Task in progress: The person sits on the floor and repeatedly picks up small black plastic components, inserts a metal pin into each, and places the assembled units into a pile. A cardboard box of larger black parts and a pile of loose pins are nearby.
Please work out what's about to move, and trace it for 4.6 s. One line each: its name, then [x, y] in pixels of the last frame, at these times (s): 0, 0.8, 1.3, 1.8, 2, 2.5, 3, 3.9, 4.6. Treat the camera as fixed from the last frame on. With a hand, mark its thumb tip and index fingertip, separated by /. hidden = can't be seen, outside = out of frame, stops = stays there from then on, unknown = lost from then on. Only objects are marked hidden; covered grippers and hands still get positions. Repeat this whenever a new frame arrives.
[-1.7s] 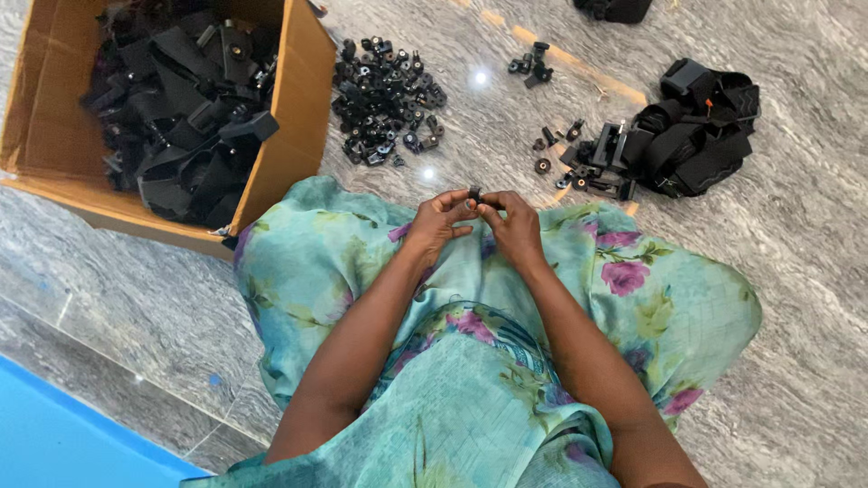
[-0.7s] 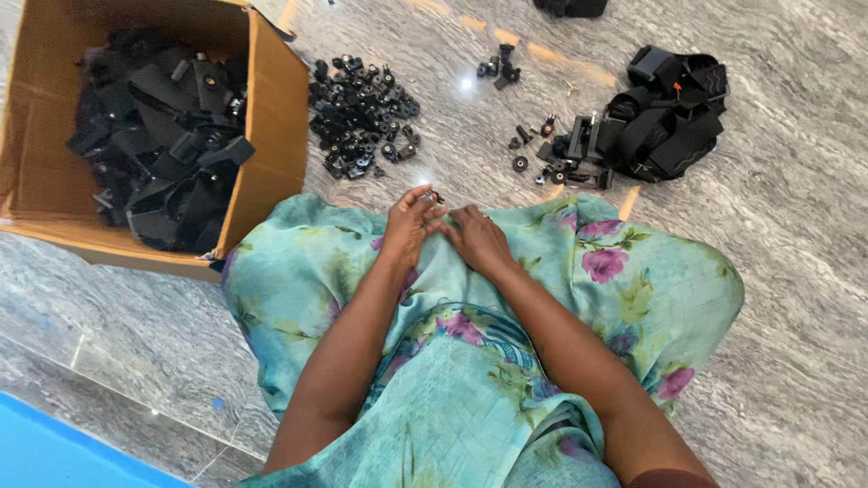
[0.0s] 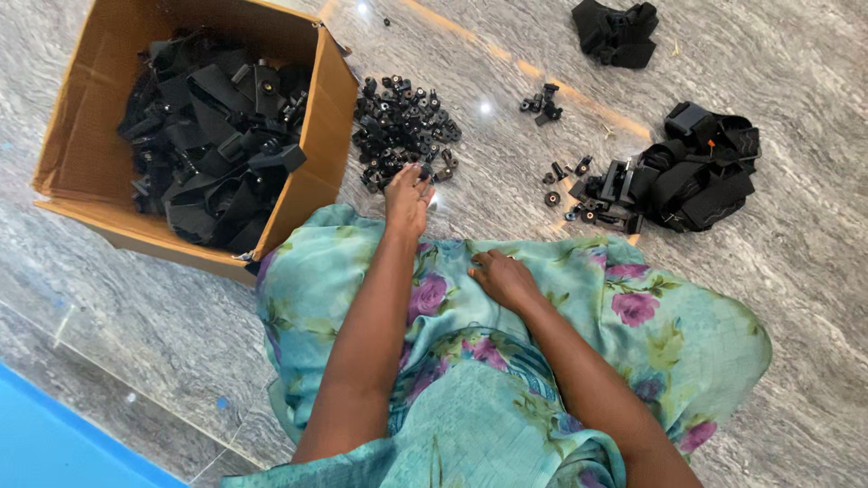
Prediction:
small black mount adapter: [460, 169] [486, 150] stops
black mount adapter with round knob: [548, 99] [548, 99] [543, 106] [526, 183] [529, 194] [576, 211] [478, 239] [492, 212] [483, 217]
small black mount connector: [530, 104] [530, 104] [523, 116] [508, 194] [514, 207] [526, 188] stops
left hand: [415, 167]/[414, 163] [472, 178]/[476, 172] [474, 177]/[478, 172] [478, 179]/[481, 174] [478, 183]/[480, 177] [493, 193]/[495, 186] [483, 217]/[485, 213] [484, 206]/[489, 203] [483, 205]/[487, 196]
right hand: [470, 272]/[475, 260] [522, 167]/[531, 156] [516, 136]/[521, 106] [514, 203]/[507, 189] [519, 210]/[512, 199] [577, 219]/[577, 202] [523, 200]/[518, 194] [494, 220]/[497, 195] [493, 216]/[497, 208]

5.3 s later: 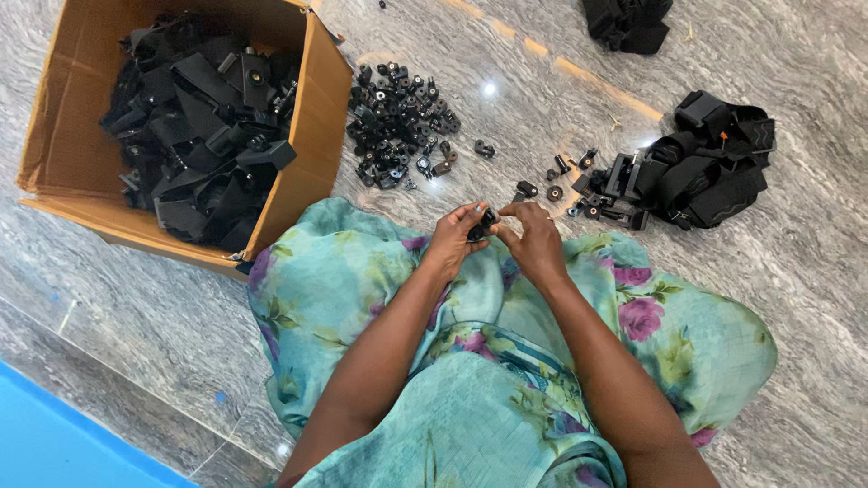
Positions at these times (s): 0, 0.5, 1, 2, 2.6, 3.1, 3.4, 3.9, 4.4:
small black mount adapter: [484, 148] [484, 148] [484, 148] [484, 148] [484, 148] [484, 148] [484, 148] [484, 148] [507, 138]
black mount adapter with round knob: [481, 225] [482, 234] [480, 238] [481, 214] [477, 233] [475, 233] [467, 223] [467, 213] [465, 207]
left hand: [479, 208]/[485, 207] [484, 214]/[489, 221] [486, 216]/[492, 215] [457, 197]/[473, 203] [481, 212]/[487, 214] [478, 215]/[485, 211] [461, 203]/[471, 205] [457, 194]/[463, 195] [447, 185]/[464, 189]
right hand: [495, 229]/[503, 214] [488, 232]/[496, 221] [492, 230]/[497, 218] [487, 228]/[492, 215] [487, 228]/[491, 215] [486, 228]/[491, 218] [570, 188]/[571, 180] [510, 193]/[512, 175] [507, 159]/[508, 150]

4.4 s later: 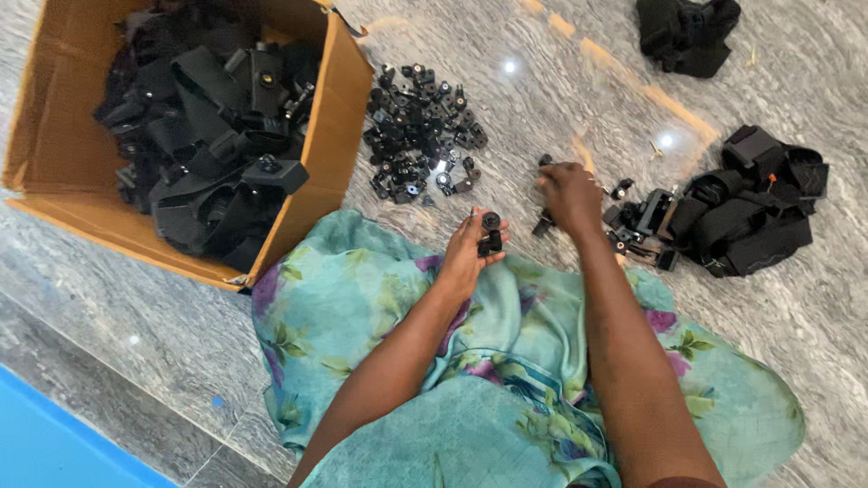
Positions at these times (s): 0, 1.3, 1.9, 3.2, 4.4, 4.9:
small black mount adapter: [545, 163] [505, 157] stops
black mount adapter with round knob: [490, 233] [517, 195] [517, 195] [517, 195] [546, 208] [534, 258]
small black mount connector: [548, 216] [565, 283] [509, 267] [446, 183] hidden hidden
left hand: [474, 211]/[490, 212] [498, 241]/[505, 228] [503, 266]/[510, 248] [438, 174]/[441, 169] [551, 220]/[550, 204] [528, 269]/[533, 252]
right hand: [541, 183]/[543, 171] [578, 285]/[572, 265] [516, 263]/[513, 252] [623, 231]/[619, 221] [559, 262]/[559, 252] [567, 266]/[567, 249]

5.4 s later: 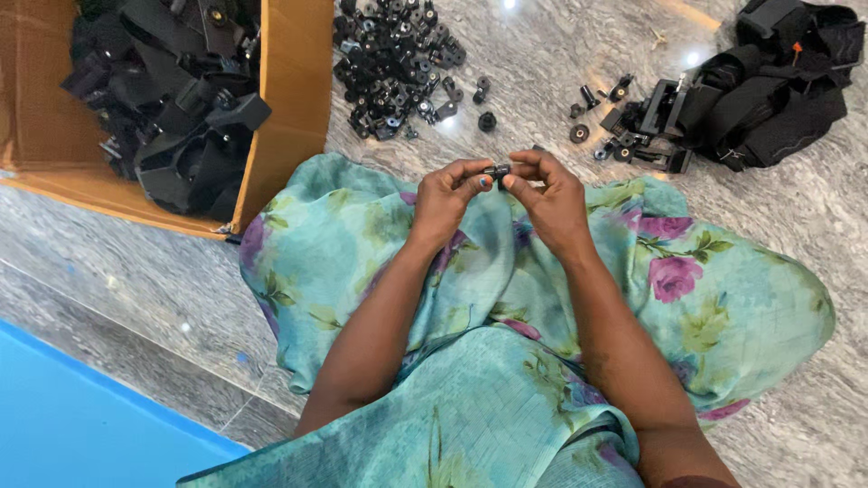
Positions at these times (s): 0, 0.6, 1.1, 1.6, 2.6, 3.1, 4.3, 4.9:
black mount adapter with round knob: [498, 172] [510, 171] [504, 165] [500, 164] [447, 134] [493, 163] [486, 188] [484, 180]
small flat black pad: [537, 148] [537, 148] [537, 148] [537, 148] [516, 160] [506, 165] hidden hidden
round black nut with brass center: [579, 133] [579, 133] [579, 133] [579, 133] [579, 133] [579, 133] hidden [526, 157]
left hand: [486, 181]/[490, 166] [498, 173]/[498, 161] [494, 172]/[499, 159] [491, 168]/[490, 154] [462, 135]/[449, 113] [496, 157]/[500, 150] [500, 157]/[500, 161] [486, 146]/[496, 155]
right hand: [506, 179]/[512, 158] [522, 167]/[508, 180] [515, 172]/[515, 157] [561, 145]/[561, 142] [526, 171]/[527, 161] [516, 154]/[512, 146] [593, 132]/[601, 122] [525, 160]/[525, 146]

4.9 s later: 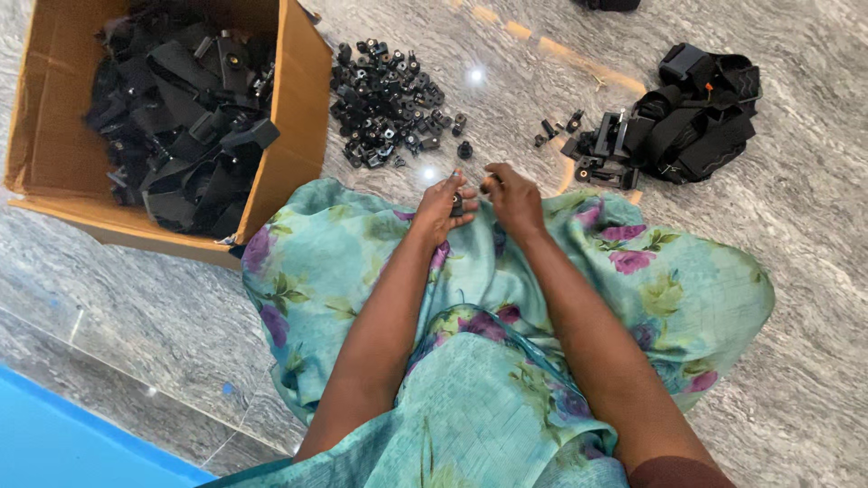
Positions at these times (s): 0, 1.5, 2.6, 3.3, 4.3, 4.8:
black phone holder clamp: [609, 136] [469, 160] [458, 176] [454, 173] [446, 174] [445, 179]
left hand: [457, 175]/[466, 184] [469, 180]/[475, 170] [462, 176]/[469, 168] [455, 172]/[468, 159] [443, 168]/[455, 165] [449, 169]/[458, 173]
right hand: [489, 181]/[489, 170] [484, 195]/[484, 173] [484, 199]/[495, 197] [471, 200]/[481, 204] [479, 195]/[473, 214] [474, 197]/[474, 218]

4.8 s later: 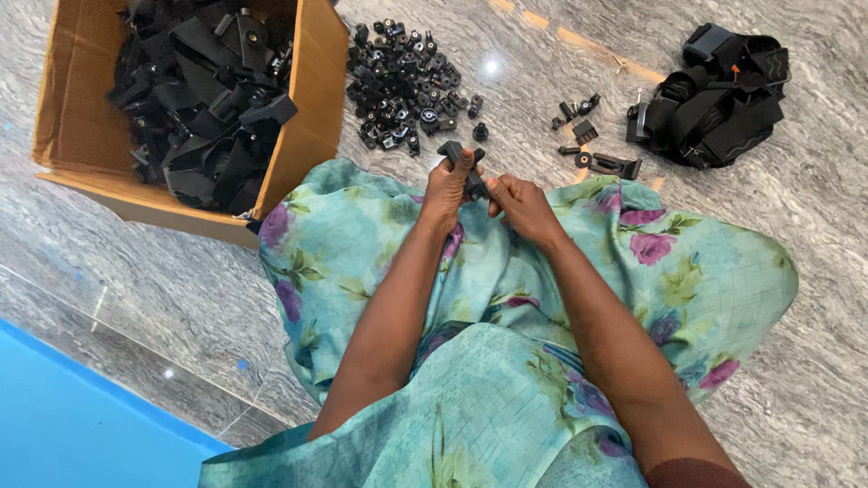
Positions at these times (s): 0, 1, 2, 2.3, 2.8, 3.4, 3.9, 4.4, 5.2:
left hand: [466, 152]/[474, 158] [475, 150]/[473, 157] [466, 154]/[477, 151] [470, 155]/[474, 152] [471, 169]/[468, 143] [463, 175]/[456, 160] [460, 174]/[456, 148] stops
right hand: [491, 180]/[490, 203] [476, 195]/[491, 196] [488, 182]/[487, 192] [491, 181]/[483, 199] [477, 189]/[477, 195] [474, 200]/[479, 175] [505, 170]/[483, 186] [486, 192]/[489, 173] [499, 171]/[492, 172]

